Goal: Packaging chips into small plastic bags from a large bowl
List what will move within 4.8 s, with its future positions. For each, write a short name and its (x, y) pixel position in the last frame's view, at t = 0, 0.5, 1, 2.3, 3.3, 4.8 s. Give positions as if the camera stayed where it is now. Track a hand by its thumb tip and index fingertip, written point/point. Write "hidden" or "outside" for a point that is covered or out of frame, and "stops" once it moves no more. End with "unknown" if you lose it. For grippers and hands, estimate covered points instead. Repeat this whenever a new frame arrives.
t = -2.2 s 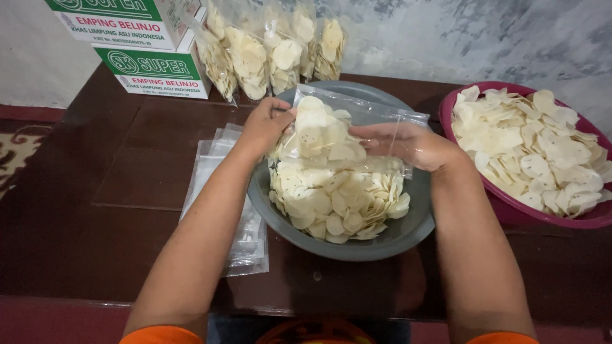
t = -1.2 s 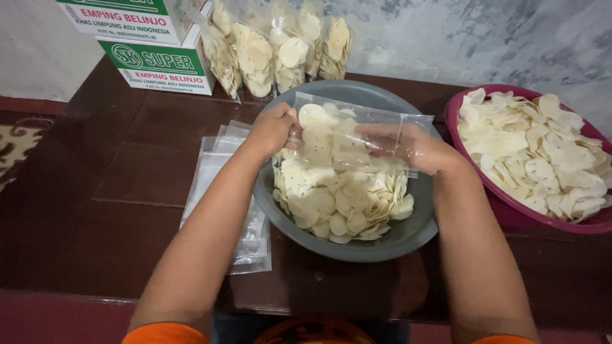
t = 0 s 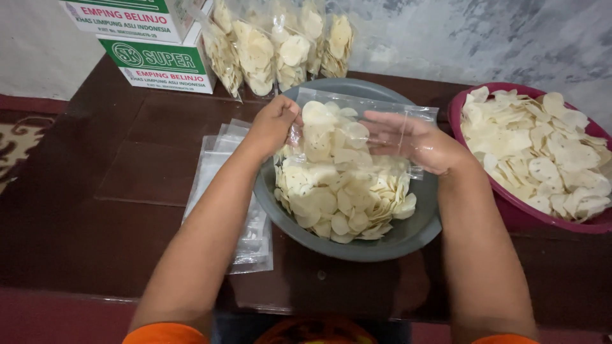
clear plastic bag of chips: (359, 134) (357, 134) (357, 144) (363, 143) (368, 145) (362, 142)
left hand: (295, 109)/(300, 115) (296, 111)/(300, 118) (301, 118)/(305, 120) (303, 121)/(305, 121) (322, 133)/(302, 112) (316, 121)/(307, 112)
right hand: (386, 139)/(368, 112) (383, 149)/(373, 136) (379, 149)/(353, 134) (383, 146)/(376, 145) (384, 157)/(358, 122) (377, 155)/(356, 136)

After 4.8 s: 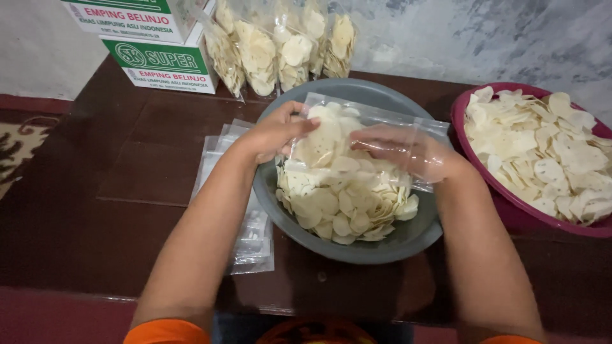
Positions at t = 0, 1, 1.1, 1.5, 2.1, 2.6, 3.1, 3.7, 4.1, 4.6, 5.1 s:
clear plastic bag of chips: (363, 141) (351, 145) (350, 143) (351, 142) (357, 143) (357, 143) (353, 137) (358, 146) (354, 137) (357, 136) (355, 150)
left hand: (317, 121)/(308, 112) (322, 127)/(315, 118) (317, 127)/(310, 115) (314, 124)/(308, 114) (323, 126)/(316, 115) (322, 125)/(315, 113) (321, 121)/(311, 102) (324, 135)/(316, 117) (322, 127)/(310, 109) (319, 126)/(307, 108) (325, 135)/(317, 107)
right hand: (379, 155)/(358, 136) (370, 157)/(346, 134) (371, 162)/(347, 136) (379, 153)/(356, 132) (370, 155)/(349, 130) (372, 158)/(353, 128) (369, 158)/(353, 143) (364, 161)/(343, 130) (371, 151)/(359, 133) (375, 156)/(358, 141) (357, 164)/(333, 148)

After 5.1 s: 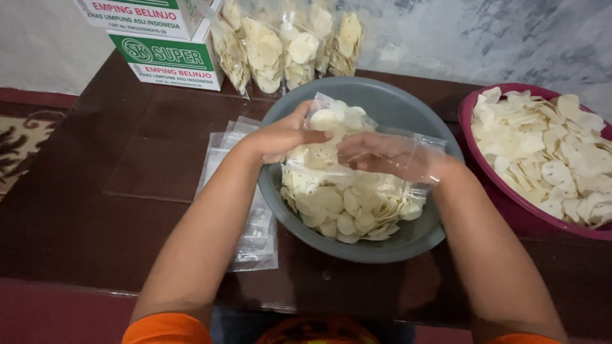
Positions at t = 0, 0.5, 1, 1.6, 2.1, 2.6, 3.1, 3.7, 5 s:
clear plastic bag of chips: (361, 149) (361, 142) (371, 155) (371, 155) (370, 162) (371, 161) (358, 141) (364, 134) (356, 114)
left hand: (332, 134)/(324, 106) (326, 127)/(316, 102) (345, 180)/(327, 86) (335, 186)/(340, 118) (337, 186)/(343, 118) (338, 177)/(338, 124) (333, 166)/(316, 120) (333, 168)/(317, 124) (335, 156)/(320, 110)
right hand: (363, 164)/(340, 147) (368, 150)/(348, 129) (364, 163)/(345, 136) (375, 167)/(351, 153) (366, 169)/(338, 158) (371, 166)/(343, 153) (404, 124)/(407, 136) (421, 97)/(418, 117) (372, 139)/(376, 123)

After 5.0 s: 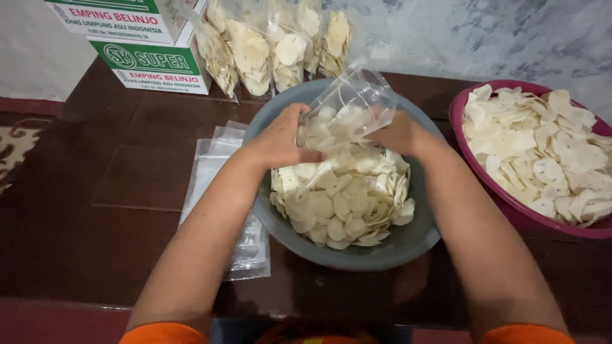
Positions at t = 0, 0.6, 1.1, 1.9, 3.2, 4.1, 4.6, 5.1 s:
handful of pale round chips: hidden (412, 85) (361, 126) hidden hidden hidden hidden hidden
handful of pale round chips: hidden hidden hidden hidden hidden hidden (390, 104) (406, 88)
right hand: (362, 140)/(366, 124) (422, 91)/(423, 60) (388, 95)/(386, 73) (331, 161)/(340, 132) (421, 73)/(410, 51) (346, 160)/(347, 141) (393, 108)/(403, 89) (411, 84)/(430, 70)

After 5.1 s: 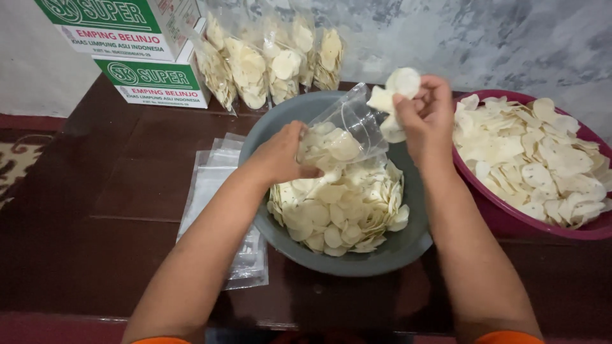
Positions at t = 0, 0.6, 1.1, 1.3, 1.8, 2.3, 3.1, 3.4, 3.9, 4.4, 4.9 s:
clear plastic bag of chips: (340, 133) (347, 138) (341, 132) (339, 141) (340, 151) (339, 155) (341, 160) (338, 160) (344, 167) (341, 158) (341, 164)
handful of pale round chips: (396, 98) (358, 148) hidden hidden hidden hidden hidden hidden hidden hidden hidden
left hand: (319, 175)/(303, 134) (319, 177)/(308, 132) (326, 146)/(292, 91) (322, 145)/(295, 102) (327, 178)/(310, 133) (319, 180)/(305, 140) (315, 188)/(313, 138) (313, 188)/(313, 137) (314, 187)/(320, 145) (314, 182)/(314, 144) (315, 183)/(322, 142)
right hand: (400, 95)/(417, 81) (388, 99)/(377, 115) (382, 110)/(371, 125) (373, 121)/(366, 133) (383, 137)/(357, 137) (363, 169)/(351, 149) (353, 162)/(345, 156) (348, 163)/(338, 150) (346, 183)/(326, 166) (359, 168)/(347, 157) (351, 177)/(329, 154)

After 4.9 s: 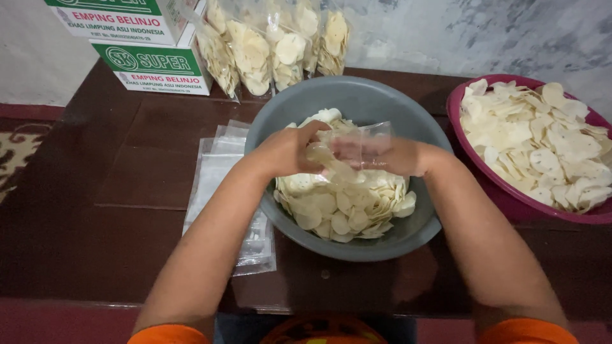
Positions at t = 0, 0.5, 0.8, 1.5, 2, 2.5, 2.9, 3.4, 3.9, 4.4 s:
right hand: (356, 164)/(333, 141) (362, 157)/(341, 142) (361, 160)/(330, 145) (366, 157)/(351, 152) (360, 167)/(339, 158) (363, 157)/(347, 151) (354, 163)/(331, 149) (356, 173)/(342, 167) (363, 157)/(350, 147) (366, 160)/(356, 150)

